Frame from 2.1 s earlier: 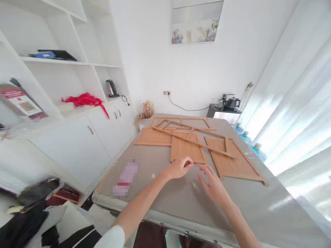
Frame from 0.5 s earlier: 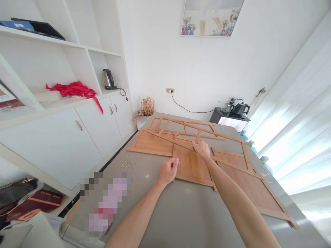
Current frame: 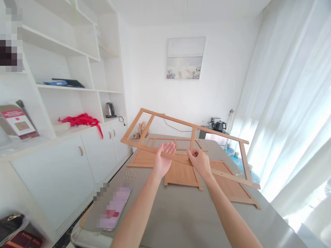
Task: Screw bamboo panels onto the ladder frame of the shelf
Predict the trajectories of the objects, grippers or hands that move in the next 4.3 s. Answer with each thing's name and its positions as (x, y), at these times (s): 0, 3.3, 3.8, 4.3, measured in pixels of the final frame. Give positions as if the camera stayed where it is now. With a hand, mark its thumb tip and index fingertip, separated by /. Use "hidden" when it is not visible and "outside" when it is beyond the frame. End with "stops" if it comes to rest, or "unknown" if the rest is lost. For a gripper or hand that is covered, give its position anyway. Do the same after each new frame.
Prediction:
bamboo ladder frame: (191, 143) (144, 165) (149, 173) (155, 183)
bamboo slatted panel: (182, 172) (182, 172) (188, 174) (189, 173)
right hand: (189, 151)/(194, 159) (209, 181)/(207, 177) (196, 193)/(195, 187) (197, 190)/(199, 179)

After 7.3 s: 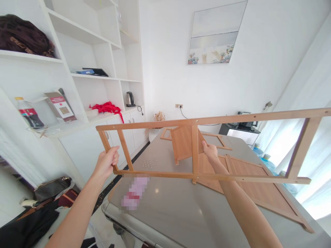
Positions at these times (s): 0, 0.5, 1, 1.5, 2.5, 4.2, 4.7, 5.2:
bamboo ladder frame: (191, 150) (203, 165) (226, 190) (221, 177) (224, 175) (250, 209) (254, 210) (244, 210)
bamboo slatted panel: (186, 142) (183, 147) (180, 153) (177, 158) stops
bamboo slatted panel: (257, 184) (257, 184) (257, 184) (257, 184) (263, 187) (252, 174) stops
left hand: (120, 150)/(108, 156) (119, 153)/(104, 162) (129, 156)/(115, 163) (130, 153)/(115, 163) (136, 152)/(123, 161) (172, 174)/(167, 174) (183, 185)/(182, 182) (172, 186)/(175, 195)

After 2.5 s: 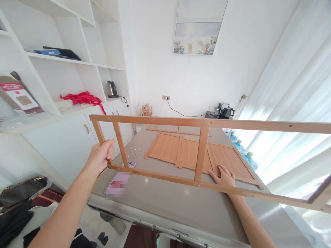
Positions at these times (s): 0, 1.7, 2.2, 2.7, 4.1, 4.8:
bamboo ladder frame: (199, 155) (217, 177) (218, 178) (212, 181) (212, 188) (214, 188)
bamboo slatted panel: (232, 164) (226, 154) stops
left hand: (116, 141)/(102, 150) (155, 160)/(151, 161) (165, 168)/(165, 165) (155, 170)/(158, 178) (152, 176)/(156, 185) (153, 175)/(156, 184)

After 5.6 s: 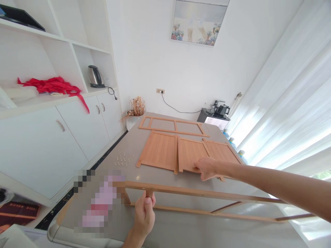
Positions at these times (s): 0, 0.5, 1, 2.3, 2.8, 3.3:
bamboo ladder frame: (220, 205) (220, 202) (219, 198) stops
bamboo slatted panel: (195, 156) (196, 145) (217, 135) (211, 155) (213, 168) (217, 173)
left hand: (148, 198)/(152, 208) (148, 196)/(152, 206) (149, 196)/(153, 204) (235, 170)/(229, 150) (224, 170)/(229, 175) (235, 176)/(237, 181)
right hand: (204, 178)/(201, 172) (203, 148)/(207, 150) (232, 129)/(238, 136) (214, 166)/(221, 170) unknown

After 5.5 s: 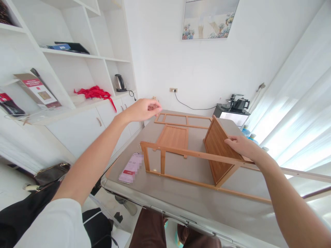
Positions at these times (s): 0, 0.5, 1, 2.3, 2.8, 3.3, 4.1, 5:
bamboo slatted panel: hidden hidden (220, 148) hidden hidden hidden (227, 145) (223, 144)
small metal screw: hidden hidden (157, 127) (256, 160) hidden hidden hidden (248, 165)
left hand: (160, 110)/(160, 112) (150, 141)/(151, 139) (159, 127)/(157, 129) (256, 160)/(258, 159) (258, 168)/(252, 170) (251, 166)/(241, 168) (242, 165)/(242, 171) (248, 172)/(246, 173)

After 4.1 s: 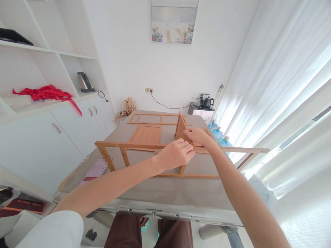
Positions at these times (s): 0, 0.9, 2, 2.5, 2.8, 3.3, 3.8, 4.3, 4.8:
left hand: (187, 149)/(188, 154) (191, 154)/(192, 155) (192, 149)/(189, 147) (192, 149)/(191, 143) (194, 149)/(191, 146) (194, 152)/(189, 151) (193, 152)/(192, 147) (191, 152)/(192, 143) (191, 151)/(191, 145)
right hand: (186, 133)/(192, 136) (186, 132)/(191, 133) (186, 132)/(193, 131) (186, 134)/(191, 135) (185, 134)/(192, 137) (184, 135)/(189, 136) (183, 133)/(190, 137) (194, 155)/(198, 149) (194, 152)/(196, 151)

